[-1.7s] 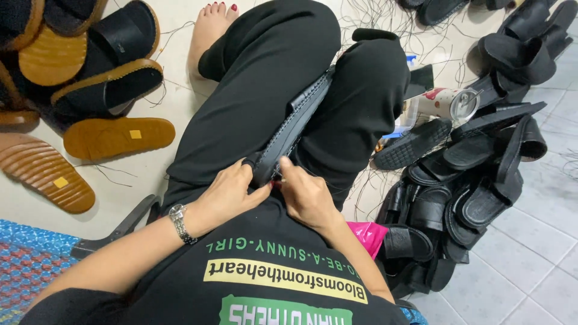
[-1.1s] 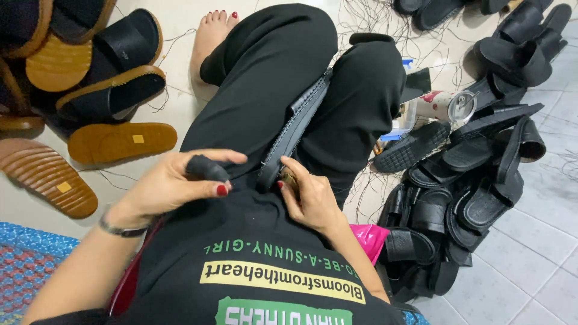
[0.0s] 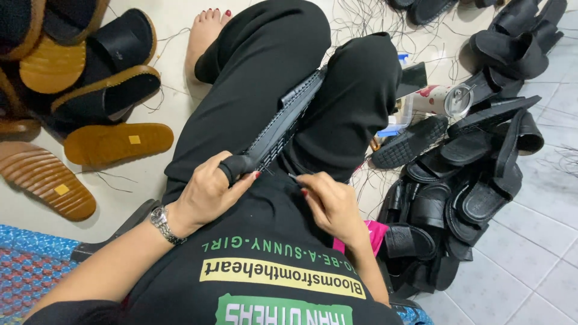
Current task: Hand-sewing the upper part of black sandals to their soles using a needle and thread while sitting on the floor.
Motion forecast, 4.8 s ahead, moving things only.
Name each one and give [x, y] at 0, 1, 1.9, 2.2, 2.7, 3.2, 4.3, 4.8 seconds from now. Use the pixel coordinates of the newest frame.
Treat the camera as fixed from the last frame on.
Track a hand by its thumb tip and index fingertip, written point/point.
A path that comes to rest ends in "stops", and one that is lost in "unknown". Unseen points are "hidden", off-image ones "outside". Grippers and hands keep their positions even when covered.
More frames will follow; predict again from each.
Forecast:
black slide sandal: [284, 122] [284, 100] [322, 128] [313, 137] [333, 131] outside [327, 109] [316, 125]
wooden-handled sewing awl: [300, 183] [417, 206] [385, 151] [377, 161] [421, 151] [426, 153] hidden [352, 106]
black sewing thread: [269, 172] hidden hidden hidden hidden hidden [324, 156] [259, 130]
left hand: [254, 171]/[242, 177] [262, 154]/[248, 143] [342, 146]/[329, 137] [324, 124]/[307, 115] [313, 164]/[305, 151] [375, 126]/[347, 82] [307, 166]/[310, 132] [147, 95]/[161, 86]
right hand: [306, 192]/[295, 182] [469, 203]/[488, 203] [364, 140]/[382, 117] [358, 154]/[363, 132] [390, 136]/[395, 123] [420, 116]/[424, 113] [317, 223]/[307, 197] [344, 114]/[350, 66]

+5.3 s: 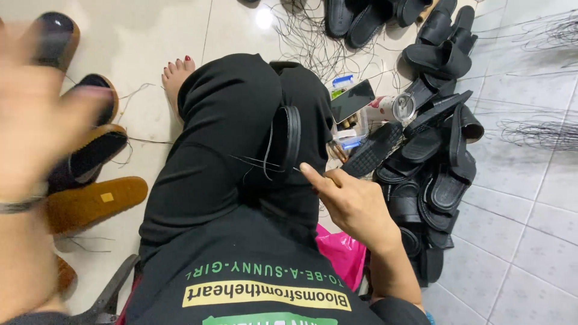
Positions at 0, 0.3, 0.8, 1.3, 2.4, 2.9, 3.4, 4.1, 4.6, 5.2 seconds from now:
black slide sandal: [281, 144] [291, 144] [307, 144] [307, 145] [293, 146] [279, 142] [279, 142] [279, 142] [279, 142] [281, 148]
wooden-handled sewing awl: [327, 180] [331, 179] [333, 185] [321, 178] [295, 178] [293, 180] [302, 184] [314, 189] [290, 171] [344, 214]
black sewing thread: [255, 162] [267, 166] [267, 166] [267, 166] [267, 166] [265, 160] [277, 181] [205, 189] [264, 161] [298, 187]
left hand: [147, 107]/[104, 101] [277, 161]/[287, 126] [301, 149]/[297, 126] [300, 150]/[292, 125] [280, 159]/[279, 130] [257, 201]/[269, 194] [262, 192]/[269, 186] [267, 189]/[267, 191] [260, 184]/[260, 178] [270, 190]/[280, 161]
right hand: [320, 185]/[305, 162] [323, 187]/[305, 165] [331, 194]/[314, 163] [321, 187]/[308, 168] [299, 186]/[295, 170] [295, 182]/[296, 171] [342, 221]/[315, 183] [318, 196]/[294, 173] [296, 177]/[292, 165] [326, 219]/[320, 195]

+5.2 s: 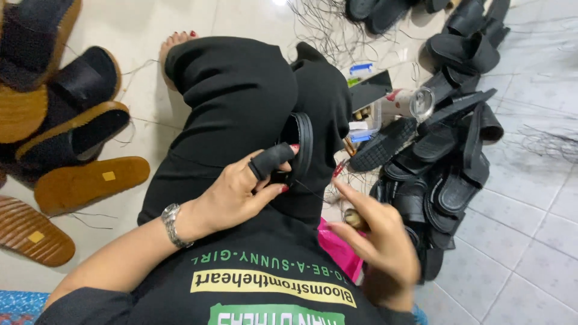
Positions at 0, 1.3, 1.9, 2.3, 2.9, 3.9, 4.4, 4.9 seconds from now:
black slide sandal: [296, 149] [293, 149] [297, 149] [297, 144] [297, 144] [297, 144] [311, 148] [308, 144]
wooden-handled sewing awl: [353, 218] [318, 204] [326, 214] [515, 232] [327, 198] [338, 185] [329, 186] [310, 176]
black sewing thread: [309, 188] [285, 183] [284, 182] [257, 151] [301, 174] [275, 166] stops
left hand: [278, 186]/[291, 157] [278, 180]/[283, 138] [274, 194]/[272, 190] [91, 61]/[73, 64] [288, 147]/[287, 166] [225, 108]/[193, 87] [306, 149]/[300, 125] [303, 145]/[293, 121]
right hand: [334, 221]/[330, 196] [296, 192]/[296, 192] [300, 203]/[292, 192] [564, 229]/outside [302, 183]/[301, 195] [334, 192]/[313, 166] [330, 198]/[312, 172] [320, 191]/[314, 171]

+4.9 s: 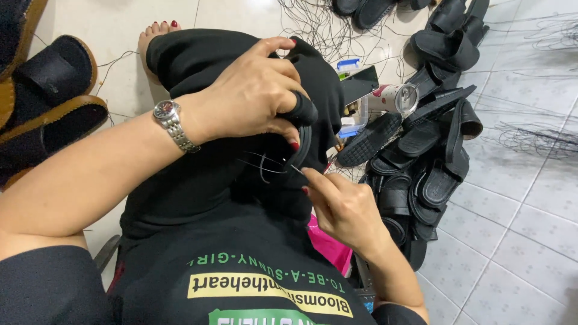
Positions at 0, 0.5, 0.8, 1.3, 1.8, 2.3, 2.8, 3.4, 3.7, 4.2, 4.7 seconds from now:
black slide sandal: [299, 140] [288, 143] [288, 143] [288, 147] [282, 146] [282, 143] [285, 137] [280, 122] [287, 123] stops
wooden-handled sewing awl: [302, 173] [299, 173] [296, 170] [348, 218] [326, 197] [304, 207] [302, 175] [299, 134] [315, 173] [318, 165] [323, 166]
black sewing thread: [264, 165] [269, 161] [269, 165] [300, 185] [286, 184] [265, 187] [256, 142] [237, 117] [274, 154] [284, 141] [263, 143]
left hand: [293, 141]/[283, 116] [258, 176]/[253, 170] [260, 171]/[266, 159] [272, 180]/[288, 146] [276, 179]/[279, 140] [259, 205]/[268, 184] [136, 139]/[106, 146] [252, 188]/[240, 181] [261, 145]/[239, 159] [276, 122]/[245, 148] [52, 60]/[37, 52]
right hand: [312, 189]/[306, 168] [308, 182]/[308, 162] [305, 180]/[301, 166] [340, 225]/[328, 197] [300, 206]/[303, 205] [285, 193]/[280, 184] [459, 158]/[486, 162] [283, 122]/[294, 85] [288, 162]/[291, 160] [292, 157]/[293, 160] [321, 178]/[307, 153]

